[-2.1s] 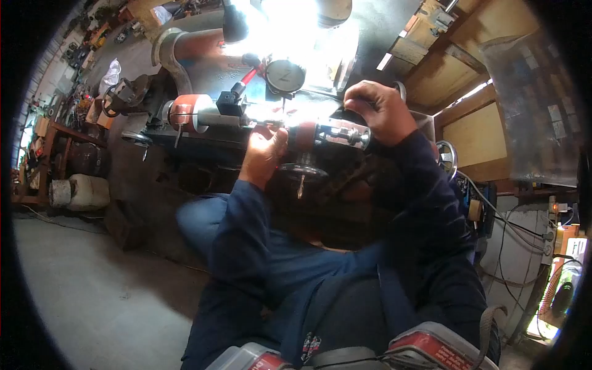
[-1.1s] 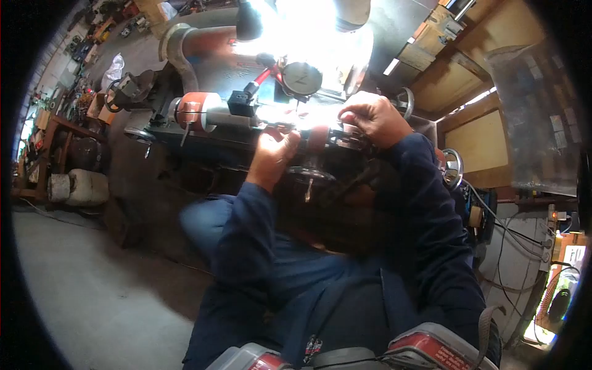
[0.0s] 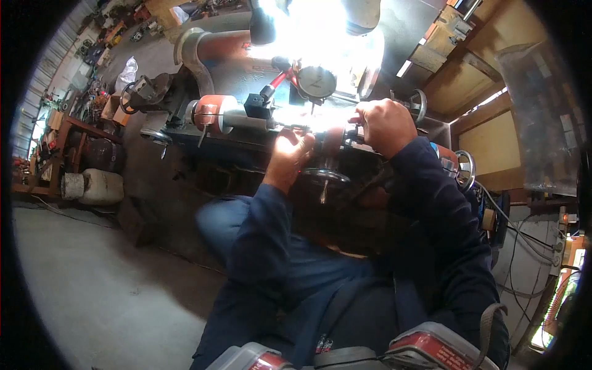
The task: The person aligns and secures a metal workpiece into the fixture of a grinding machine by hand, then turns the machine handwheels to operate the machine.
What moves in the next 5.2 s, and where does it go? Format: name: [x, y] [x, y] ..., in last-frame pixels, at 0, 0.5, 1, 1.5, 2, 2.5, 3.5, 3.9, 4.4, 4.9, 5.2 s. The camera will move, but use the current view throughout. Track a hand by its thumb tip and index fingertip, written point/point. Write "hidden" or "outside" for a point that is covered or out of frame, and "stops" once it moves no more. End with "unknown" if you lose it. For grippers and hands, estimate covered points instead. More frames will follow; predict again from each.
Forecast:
left hand: [311, 133]/[309, 138] [312, 135]/[311, 136] [307, 128]/[309, 138] [294, 128]/[298, 136] [289, 125]/[298, 134] [290, 126]/[298, 132] [295, 125]/[295, 134] [302, 131]/[297, 131] [310, 131]/[306, 132] stops
right hand: [360, 117]/[360, 115] [362, 110]/[362, 109] [472, 162]/[482, 155] [475, 148]/[475, 151] [472, 157]/[467, 157] [459, 188]/[457, 184] [468, 154]/[462, 158] [459, 167]/[454, 168] [495, 135]/[496, 130] [358, 114]/[354, 111] [361, 117]/[355, 116]

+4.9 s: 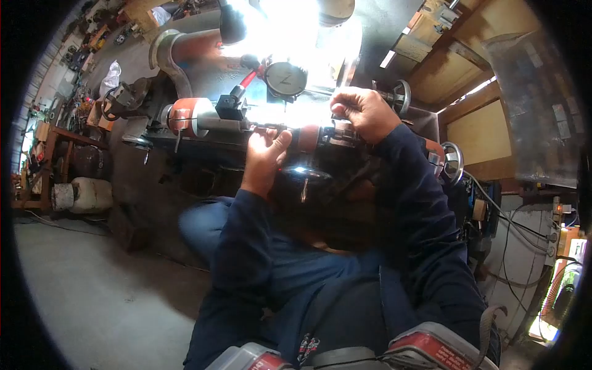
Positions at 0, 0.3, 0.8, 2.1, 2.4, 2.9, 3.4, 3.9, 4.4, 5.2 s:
small hex key: [334, 121] [333, 122] [334, 121] [413, 114] hidden hidden hidden hidden hidden hidden
left hand: [287, 131]/[282, 129] [288, 132]/[284, 129] [288, 131]/[285, 129] [286, 126]/[286, 138] [272, 123]/[281, 142] [259, 125]/[273, 133] [256, 124]/[272, 133] [260, 125]/[274, 133] [263, 126]/[274, 134] [284, 130]/[279, 138]
right hand: [335, 109]/[331, 106] [338, 111]/[332, 111] [335, 110]/[334, 113] [426, 124]/[426, 118] [463, 181]/[464, 177] [467, 158]/[463, 156] [459, 148]/[452, 148] [445, 173]/[441, 172] [461, 179]/[457, 176] [483, 150]/[485, 144]

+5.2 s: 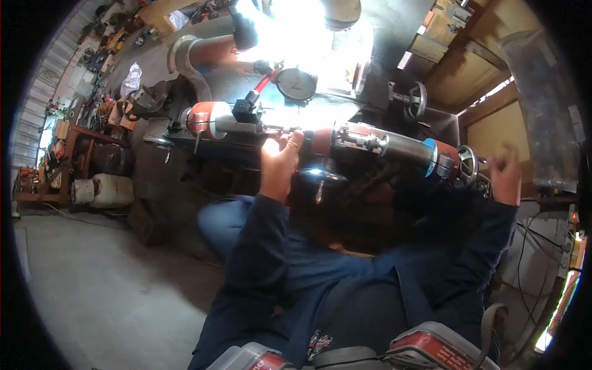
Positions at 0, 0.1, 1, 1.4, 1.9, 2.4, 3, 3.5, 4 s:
left hand: [298, 133]/[293, 141] [299, 131]/[293, 142] [304, 138]/[298, 124] [302, 138]/[301, 128] [302, 139]/[299, 129] [303, 138]/[298, 125] [303, 138]/[300, 121] [302, 137]/[298, 123] [300, 135]/[301, 135]
right hand: [499, 154]/[501, 147] [505, 137]/[510, 127] [354, 122]/[349, 116] [355, 123]/[343, 118] [356, 123]/[345, 117] [350, 120]/[352, 117] [354, 119]/[351, 115] [349, 121]/[343, 116] [354, 117]/[350, 117]

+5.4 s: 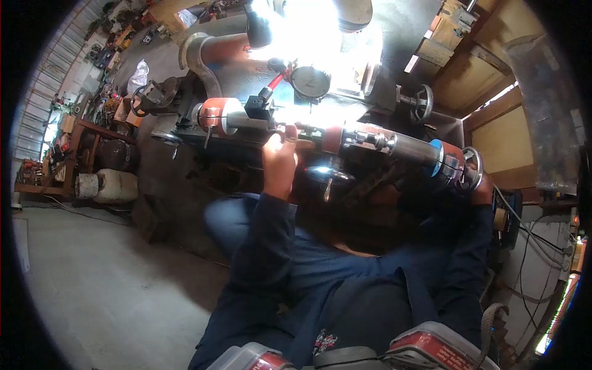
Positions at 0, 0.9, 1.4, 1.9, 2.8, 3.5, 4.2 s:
left hand: [291, 126]/[301, 134] [294, 133]/[295, 135] [287, 133]/[290, 132] [284, 132]/[287, 134] [287, 134]/[289, 133] [312, 133]/[301, 135] [313, 132]/[312, 127]
right hand: [466, 171]/[463, 167] [488, 180]/[486, 174] [486, 155]/[481, 153] [465, 166]/[460, 165] [484, 185]/[482, 176] [479, 118]/[481, 113] [366, 116]/[357, 113]

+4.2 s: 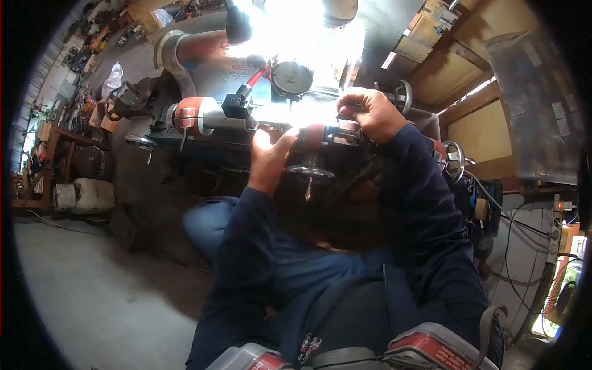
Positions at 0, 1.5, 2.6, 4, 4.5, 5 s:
right hand: [347, 113]/[338, 110] [342, 122]/[334, 115] [343, 123]/[342, 119] [345, 119]/[341, 115] [347, 126]/[342, 119] [341, 126]/[343, 120]

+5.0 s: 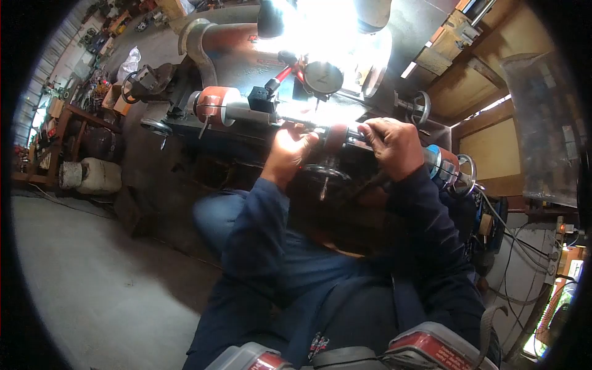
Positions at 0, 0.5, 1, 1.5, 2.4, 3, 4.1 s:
left hand: [315, 130]/[314, 134] [317, 135]/[314, 133] [319, 135]/[312, 120] [308, 126]/[301, 135] [314, 126]/[306, 134] [314, 127]/[310, 124] [314, 128]/[310, 127]
right hand: [364, 130]/[366, 124] [367, 124]/[369, 123] [482, 170]/[484, 163] [470, 165]/[471, 159] [456, 179]/[455, 176] [458, 196]/[458, 189] [479, 166]/[474, 165]

